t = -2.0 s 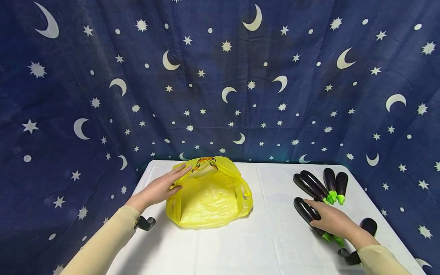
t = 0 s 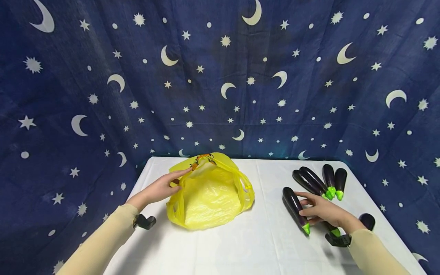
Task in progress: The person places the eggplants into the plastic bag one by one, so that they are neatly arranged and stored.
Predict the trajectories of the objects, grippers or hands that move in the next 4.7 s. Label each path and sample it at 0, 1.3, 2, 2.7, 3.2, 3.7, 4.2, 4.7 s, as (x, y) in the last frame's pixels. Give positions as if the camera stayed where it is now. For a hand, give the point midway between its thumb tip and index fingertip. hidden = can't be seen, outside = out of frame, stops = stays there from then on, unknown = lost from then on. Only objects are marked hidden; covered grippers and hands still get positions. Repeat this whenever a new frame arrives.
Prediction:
purple eggplant with green stem: (296, 209) (206, 194) (194, 195) stops
right hand: (300, 203) (209, 189) (193, 188) (193, 191) (196, 192) (205, 197) (248, 191) (321, 193)

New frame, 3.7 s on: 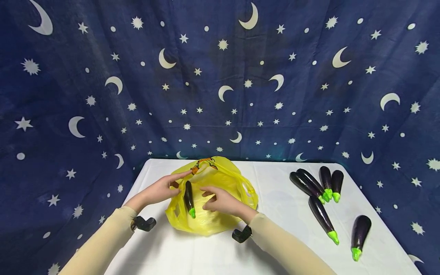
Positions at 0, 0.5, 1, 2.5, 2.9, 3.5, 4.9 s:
purple eggplant with green stem: (360, 236) (360, 236) (360, 236) (360, 237) (359, 237) (359, 236) (342, 210)
right hand: (202, 199) (245, 193) (317, 195) (372, 232) (374, 235) (372, 235) (350, 205)

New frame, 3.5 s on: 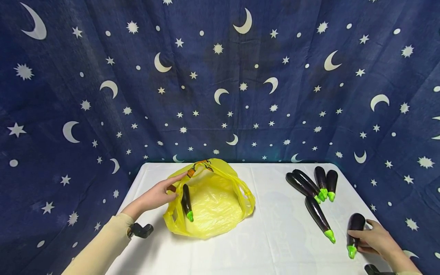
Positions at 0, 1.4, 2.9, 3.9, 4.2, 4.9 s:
purple eggplant with green stem: (355, 234) (338, 209) (222, 206) (198, 196) stops
right hand: (366, 232) (345, 203) (223, 199) (199, 191) stops

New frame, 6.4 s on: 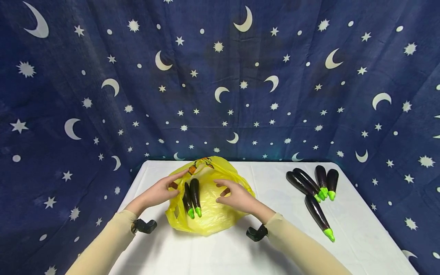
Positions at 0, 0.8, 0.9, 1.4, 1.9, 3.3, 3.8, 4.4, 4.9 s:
purple eggplant with green stem: (319, 217) (319, 217) (319, 217) (319, 217) (319, 217) (319, 217) (318, 217) (318, 217) (304, 207)
right hand: (216, 191) (275, 187) (282, 188) (313, 200) (323, 205) (325, 212) (323, 211) (322, 212) (309, 202)

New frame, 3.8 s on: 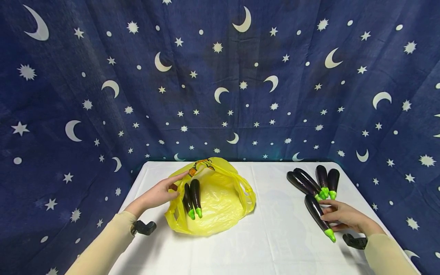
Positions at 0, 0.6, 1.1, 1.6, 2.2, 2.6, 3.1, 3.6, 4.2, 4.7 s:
purple eggplant with green stem: (319, 217) (319, 217) (305, 208) (283, 199) (246, 200) (219, 201) (207, 192) (206, 193) (203, 195) (202, 196)
right hand: (324, 211) (323, 212) (309, 202) (288, 195) (250, 197) (221, 197) (210, 188) (208, 190) (205, 192) (205, 192)

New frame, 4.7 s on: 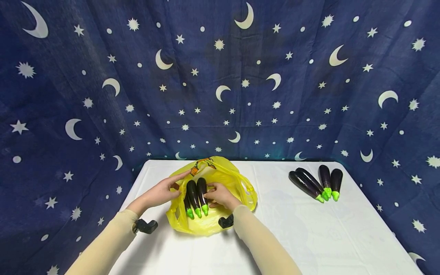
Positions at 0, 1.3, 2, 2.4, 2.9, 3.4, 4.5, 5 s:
right hand: (206, 192) (228, 196) (266, 187) (288, 186) (303, 183) (305, 182) (302, 185) (301, 187)

